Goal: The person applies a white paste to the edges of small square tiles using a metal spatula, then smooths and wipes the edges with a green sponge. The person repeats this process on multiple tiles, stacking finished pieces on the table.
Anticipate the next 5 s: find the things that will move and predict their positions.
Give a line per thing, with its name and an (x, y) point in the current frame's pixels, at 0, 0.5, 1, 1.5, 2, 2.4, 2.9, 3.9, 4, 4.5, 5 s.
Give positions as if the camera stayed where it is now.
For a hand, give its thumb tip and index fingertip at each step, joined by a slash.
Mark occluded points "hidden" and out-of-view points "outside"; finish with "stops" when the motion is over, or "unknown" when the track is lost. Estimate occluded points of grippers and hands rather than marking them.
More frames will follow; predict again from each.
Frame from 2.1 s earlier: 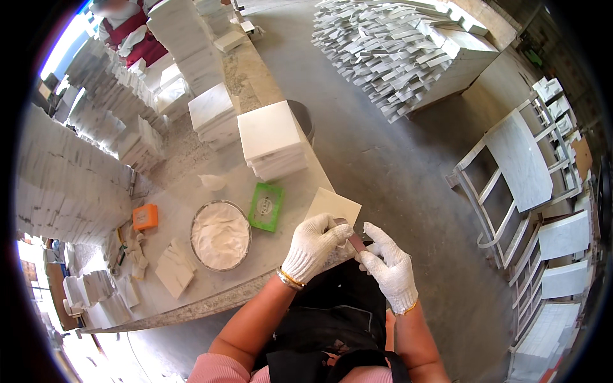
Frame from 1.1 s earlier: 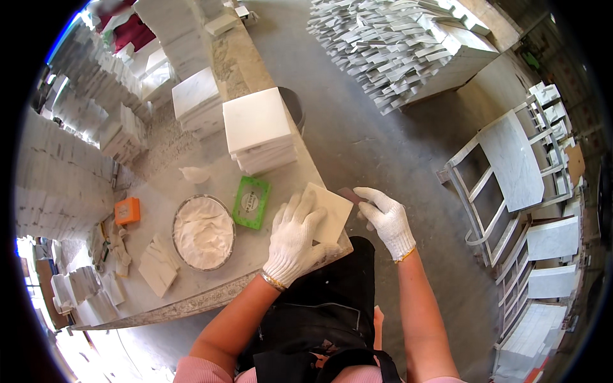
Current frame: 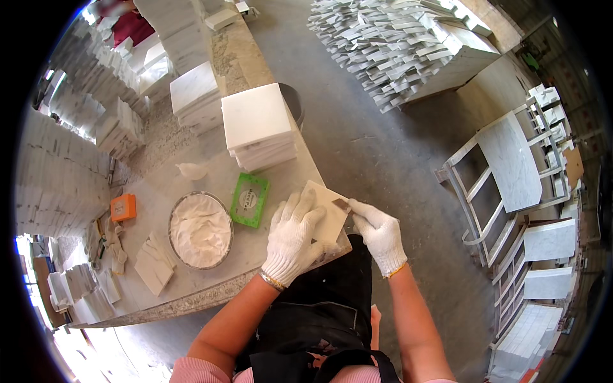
flat metal spatula blade: (345, 207) (347, 193) (343, 194) (335, 215) (353, 232) (375, 233) (372, 236) (377, 217) (363, 213) (315, 218) (320, 216)
left hand: (330, 246)/(321, 212) (329, 244)/(320, 213) (330, 244)/(318, 214) (331, 245)/(318, 212) (331, 251)/(321, 205) (342, 277)/(349, 242) (327, 234)/(327, 202) (314, 218)/(309, 203) (317, 220)/(313, 204) (318, 218)/(316, 209) (318, 221)/(316, 209)
right hand: (354, 218)/(352, 205) (358, 201)/(354, 189) (355, 205)/(351, 192) (348, 220)/(344, 206) (365, 239)/(362, 226) (381, 245)/(382, 228) (376, 249)/(371, 240) (386, 227)/(382, 216) (377, 220)/(369, 203) (338, 209)/(315, 208) (343, 211)/(323, 205)

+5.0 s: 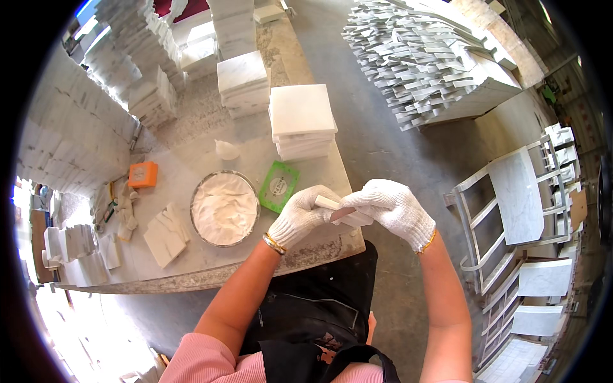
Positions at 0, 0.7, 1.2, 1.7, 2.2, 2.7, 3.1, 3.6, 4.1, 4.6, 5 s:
flat metal spatula blade: (345, 213) (357, 221) (361, 219) (382, 219) (374, 211) (364, 203) (356, 210) (356, 210) (349, 210) (353, 205) (356, 205)
left hand: (339, 218)/(338, 206) (335, 218)/(338, 205) (336, 214)/(338, 205) (335, 217)/(337, 207) (339, 212)/(338, 203) (346, 194)/(343, 189) (359, 196)/(352, 195) (350, 190)/(346, 182) (333, 234)/(334, 196) stops
right hand: (366, 211)/(350, 203) (377, 218)/(362, 209) (377, 219)/(367, 208) (394, 225)/(392, 207) (395, 227)/(376, 215) (388, 207)/(373, 195) (372, 214)/(368, 205) (367, 216)/(365, 206) (362, 214)/(357, 205) (365, 210)/(360, 202) (370, 211)/(367, 202)

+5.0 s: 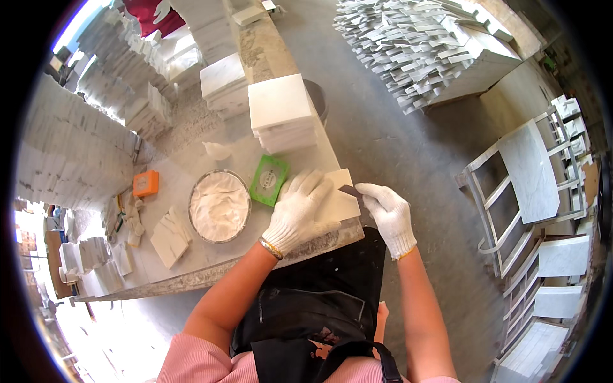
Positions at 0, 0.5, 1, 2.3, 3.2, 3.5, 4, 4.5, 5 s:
small square white tile: (334, 196) (336, 196) (332, 196) (336, 200) (335, 197) (350, 218) (348, 278) (353, 271) (322, 215)
flat metal spatula blade: (351, 191) (350, 194) (348, 214) (356, 264) (389, 260) (368, 233) (370, 253) (371, 271) (333, 232)
left hand: (334, 224)/(328, 185) (335, 224)/(329, 184) (332, 223)/(327, 182) (369, 240)/(366, 239) (341, 220)/(337, 171) (352, 248)/(345, 197) (345, 278)/(363, 259) (338, 284)/(351, 259) (319, 221)/(318, 202)
right hand: (366, 197)/(362, 187) (364, 197)/(358, 189) (361, 219)/(355, 209) (371, 285)/(362, 237) (389, 270)/(383, 266) (374, 245)/(369, 243) (388, 284)/(390, 273) (370, 281)/(373, 274) (340, 240)/(341, 226)

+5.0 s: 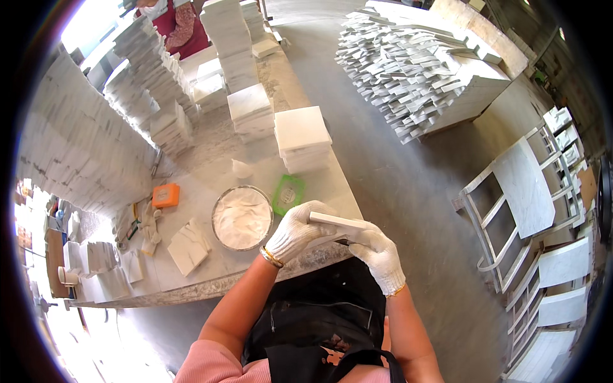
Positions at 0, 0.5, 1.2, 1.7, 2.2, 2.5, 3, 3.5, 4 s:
flat metal spatula blade: (345, 242) (357, 207) (349, 222) (350, 220) (339, 243) (378, 208) (363, 215) (364, 214) (359, 214)
left hand: (334, 232)/(332, 216) (337, 225)/(333, 214) (338, 225)/(334, 216) (338, 226)/(333, 215) (343, 223)/(338, 214) (339, 226)/(334, 214) stops
right hand: (352, 249)/(352, 237) (372, 211)/(363, 198) (368, 218)/(352, 213) (366, 221)/(355, 211) (354, 252)/(347, 240) (388, 222)/(385, 204) (373, 224)/(372, 211) (374, 225)/(372, 210) (368, 225)/(365, 211)

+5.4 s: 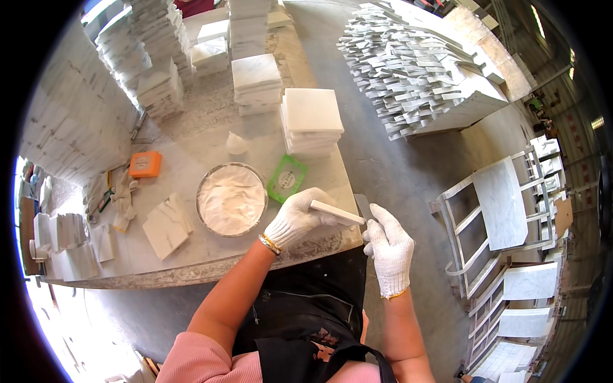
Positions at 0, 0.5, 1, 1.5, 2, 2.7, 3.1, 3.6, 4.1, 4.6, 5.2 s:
small square white tile: (337, 214) (337, 213) (327, 210) (345, 227) (336, 254) (317, 266) (270, 270) (252, 267) (262, 273) (272, 277) (300, 248)
flat metal spatula blade: (365, 209) (367, 208) (338, 209) (417, 231) (403, 236) (387, 219) (277, 205) (260, 216) stops
green sponge block: (286, 179) (286, 179) (286, 179) (286, 179) (286, 179) (286, 179) (286, 179) (286, 179) (313, 182) (323, 249) (354, 239)
left hand: (333, 220)/(331, 207) (334, 220)/(331, 206) (330, 212)/(327, 203) (342, 209)/(343, 205) (328, 231)/(332, 229) (304, 244)/(310, 241) (258, 258)/(270, 245) (240, 266)/(251, 247) (252, 271)/(261, 252) (267, 274)/(272, 256) (296, 258)/(301, 249)
right hand: (372, 225)/(373, 210) (375, 222)/(375, 206) (344, 225)/(344, 207) (409, 246)/(409, 233) (390, 245)/(392, 228) (386, 231)/(380, 220) (288, 212)/(290, 198) (295, 176)/(300, 157) (307, 195)/(314, 179) (327, 268)/(328, 222) (340, 258)/(359, 224)

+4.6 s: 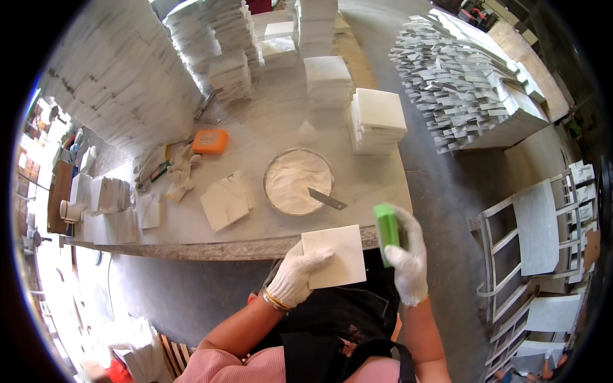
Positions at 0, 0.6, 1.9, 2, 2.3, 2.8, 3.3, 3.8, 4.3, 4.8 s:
small square white tile: (333, 257) (363, 233) (382, 261) (384, 261) (379, 256) (368, 245) (377, 253) (382, 266) (371, 256) (367, 253)
green sponge block: (387, 233) (417, 227) (425, 238) (431, 233) (418, 237) (401, 250) (418, 230) (444, 260) (398, 268) (399, 253)
left hand: (330, 251)/(335, 238) (358, 242)/(363, 235) (379, 247)/(379, 231) (381, 251)/(381, 235) (378, 248)/(378, 232) (372, 241)/(373, 228) (376, 248)/(378, 231) (382, 260)/(387, 245) (374, 252)/(377, 236) (368, 248)/(374, 235)
right hand: (389, 252)/(393, 210) (401, 244)/(422, 212) (407, 272)/(427, 240) (413, 263)/(432, 229) (407, 261)/(424, 227) (397, 271)/(411, 238) (412, 252)/(426, 219) (440, 278)/(455, 239) (394, 287)/(408, 256) (394, 273)/(408, 241)

